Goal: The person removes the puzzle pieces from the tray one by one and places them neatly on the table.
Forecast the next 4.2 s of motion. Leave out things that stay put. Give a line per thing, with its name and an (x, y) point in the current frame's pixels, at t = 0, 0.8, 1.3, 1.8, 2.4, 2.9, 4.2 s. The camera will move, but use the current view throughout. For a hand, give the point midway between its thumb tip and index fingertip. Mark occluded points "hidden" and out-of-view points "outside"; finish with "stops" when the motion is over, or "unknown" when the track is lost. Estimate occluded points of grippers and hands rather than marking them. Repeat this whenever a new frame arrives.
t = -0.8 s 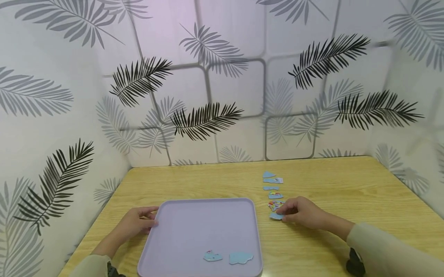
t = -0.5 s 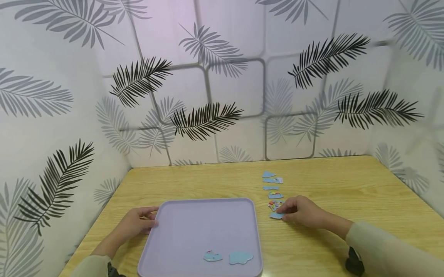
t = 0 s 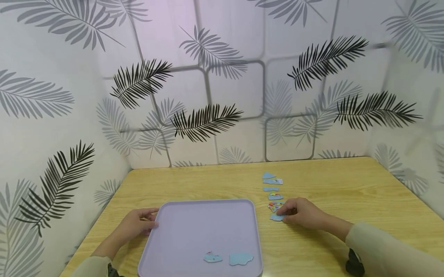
right hand: (277, 211) (276, 209) (266, 211) (250, 230) (242, 244) (239, 249) (240, 248)

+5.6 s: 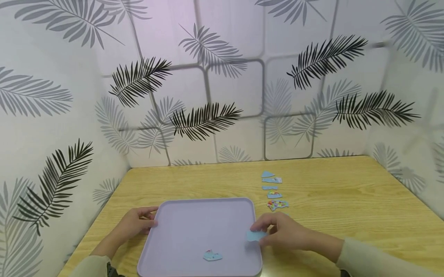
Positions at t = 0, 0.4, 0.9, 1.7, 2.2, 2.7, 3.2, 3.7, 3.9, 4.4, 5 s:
large wavy light blue puzzle piece: (257, 235) (268, 229) (282, 224) (283, 228) stops
right hand: (254, 229) (264, 222) (276, 218) (277, 221) (276, 222) (277, 221) (277, 221) (277, 221) (277, 220) (265, 217) (232, 229)

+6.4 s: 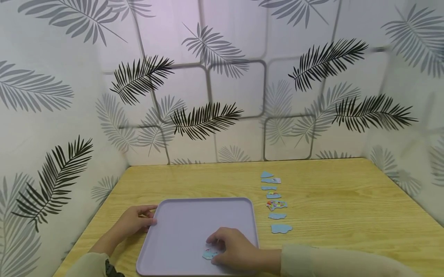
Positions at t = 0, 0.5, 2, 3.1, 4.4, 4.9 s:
light blue puzzle piece with pink marks: (211, 255) (210, 254) (230, 240) (273, 238) (283, 245) (283, 245)
right hand: (211, 244) (211, 245) (228, 231) (268, 228) (276, 236) (276, 236)

